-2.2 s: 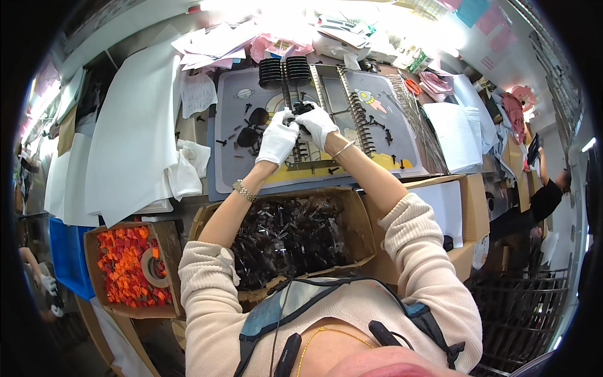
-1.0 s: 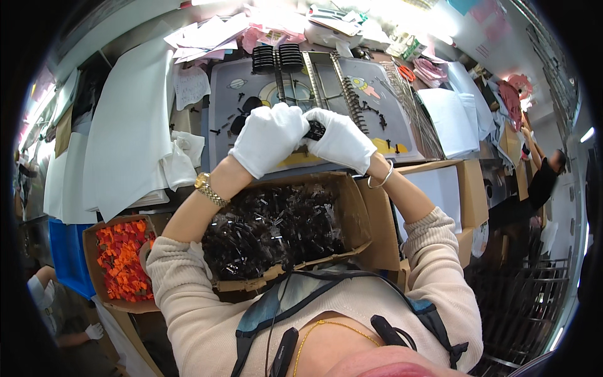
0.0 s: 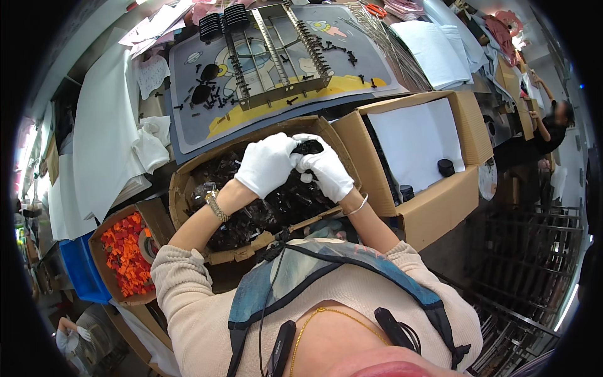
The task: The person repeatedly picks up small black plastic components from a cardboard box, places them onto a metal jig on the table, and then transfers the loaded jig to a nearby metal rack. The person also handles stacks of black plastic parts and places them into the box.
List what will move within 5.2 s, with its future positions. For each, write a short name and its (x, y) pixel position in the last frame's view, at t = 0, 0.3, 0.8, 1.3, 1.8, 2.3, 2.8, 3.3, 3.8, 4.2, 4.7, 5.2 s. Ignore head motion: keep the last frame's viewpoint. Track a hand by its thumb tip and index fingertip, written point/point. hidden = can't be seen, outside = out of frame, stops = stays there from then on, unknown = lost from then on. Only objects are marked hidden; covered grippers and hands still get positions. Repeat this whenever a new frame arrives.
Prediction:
stack of black lenses: (307, 148) (300, 177) (291, 182) (295, 178) (298, 173) (308, 170) (296, 168) (300, 161) (303, 186) (313, 183) (431, 164) (436, 159)
left hand: (295, 157)/(292, 150) (288, 187)/(286, 182) (282, 189)/(283, 183) (286, 193)/(287, 184) (293, 188)/(293, 187) (300, 188)/(287, 191) (300, 180)/(290, 166) (305, 178)/(279, 150) (271, 165)/(268, 167) (295, 190)/(297, 187) (268, 177)/(275, 184) (403, 174)/(393, 169)
right hand: (299, 163)/(293, 140) (291, 193)/(282, 173) (283, 198)/(272, 175) (284, 192)/(279, 167) (292, 186)/(280, 170) (309, 145)/(294, 149) (294, 152)/(291, 153) (308, 131)/(289, 143) (298, 159)/(286, 168) (300, 180)/(297, 175) (422, 165)/(409, 164) (430, 165)/(432, 156)

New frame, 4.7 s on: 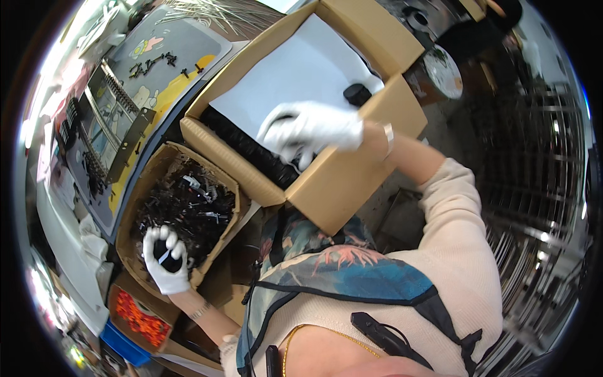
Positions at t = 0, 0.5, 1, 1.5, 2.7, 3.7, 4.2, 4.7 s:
stack of black lenses: (283, 127) (343, 92) (341, 97) (353, 96) hidden hidden hidden hidden
loose dark lenses: (92, 172) (92, 172) (92, 172) (92, 172) (92, 172) (81, 177) (90, 174) (93, 160)
left hand: (149, 232)/(155, 235) (306, 131)/(292, 131) (302, 139)/(293, 144) (292, 143)/(289, 137) unknown
right hand: (269, 139)/(264, 139) (339, 103)/(339, 89) (341, 101)/(337, 96) (341, 83)/(335, 85) unknown

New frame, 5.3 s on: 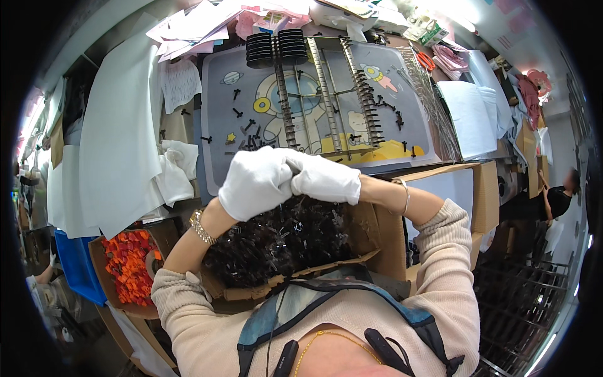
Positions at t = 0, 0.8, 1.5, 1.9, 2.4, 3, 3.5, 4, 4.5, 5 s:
row of black lenses: (259, 50) (259, 50) (264, 51) (265, 52) (268, 49) (272, 49) (269, 50) (274, 50) (240, 73) (288, 197)
row of black lenses: (292, 46) (292, 46) (275, 49) (278, 50) (275, 48) (280, 49) (279, 47) (283, 47) (308, 59) hidden
left hand: (297, 175)/(285, 180) (242, 32)/(239, 31) (264, 61)/(264, 55) (260, 60)/(268, 46) (261, 64)/(264, 56) (284, 57)/(276, 37) (269, 58)/(281, 39) (267, 49)/(275, 38) (252, 53)/(257, 45) (288, 196)/(273, 149)
right hand: (288, 182)/(274, 167) (293, 20)/(291, 21) (285, 66)/(271, 55) (278, 61)/(271, 46) (280, 63)/(274, 52) (272, 59)/(272, 38) (278, 52)/(278, 43) (278, 53)/(278, 42) (290, 37)/(287, 43) (288, 191)/(293, 193)

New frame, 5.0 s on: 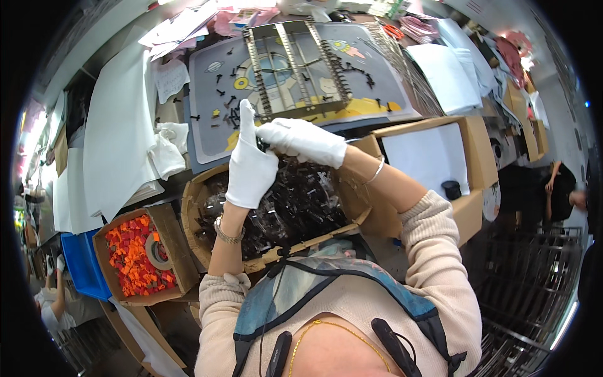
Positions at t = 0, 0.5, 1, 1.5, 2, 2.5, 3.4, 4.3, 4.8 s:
row of black lenses: (261, 143) (274, 189) (255, 219) (315, 213) (362, 208) (396, 204) (399, 203) (399, 205) (400, 209)
left hand: (264, 149)/(245, 103) (289, 202)/(270, 160) (241, 193)/(254, 198) (432, 175)/(417, 173) (407, 194)/(396, 195) (405, 187)/(392, 193) (394, 199)/(394, 194) (381, 191)/(381, 192) (401, 192)/(399, 191)
right hand: (258, 134)/(269, 144) (282, 184)/(283, 196) (321, 224)/(316, 212) (436, 172)/(435, 168) (436, 183)/(435, 178) (438, 178)/(433, 174) (435, 177)/(430, 172) (413, 210)/(401, 192) (412, 201)/(402, 198)

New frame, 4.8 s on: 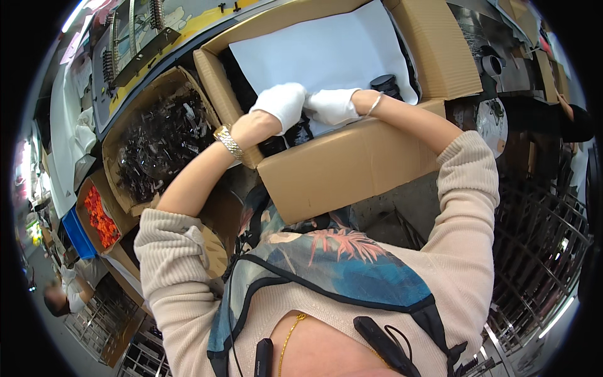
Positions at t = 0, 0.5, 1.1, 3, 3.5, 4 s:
metal jig: (132, 40) (132, 40) (132, 40) (101, 47) (69, 80) (59, 82)
left hand: (290, 105)/(294, 104) (295, 106)/(299, 106) (311, 125)/(311, 123) (74, 113)/(86, 97) (77, 98)/(85, 93) (122, 55)/(124, 57)
right hand: (317, 116)/(305, 113) (356, 68)/(345, 77) (367, 74)/(367, 73) (110, 50)/(124, 45) (106, 59)/(104, 50) unknown

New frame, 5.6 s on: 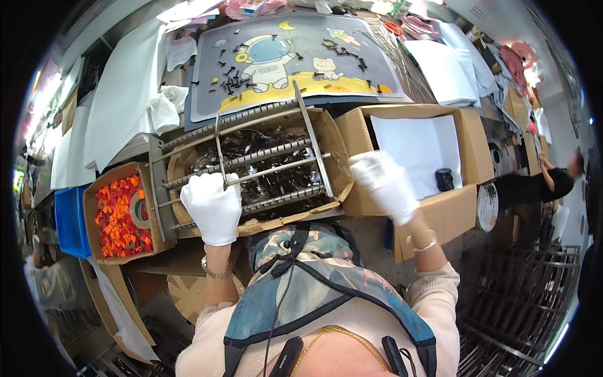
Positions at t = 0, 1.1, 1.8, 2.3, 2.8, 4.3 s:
metal jig: (243, 170) (266, 158) (216, 148) (215, 142) (229, 116) (408, 325)
thin metal rod: hidden hidden hidden (282, 185) (414, 115) hidden
left hand: (231, 178)/(225, 188) (250, 152)/(243, 161) (214, 159)/(223, 146) (234, 139)/(240, 124) (214, 128)/(224, 133) (419, 323)/(416, 323)
right hand: (377, 161)/(371, 160) (363, 189)/(359, 187) (378, 198)/(374, 195) (300, 218)/(302, 223) (402, 71)/(402, 71) (398, 336)/(394, 332)

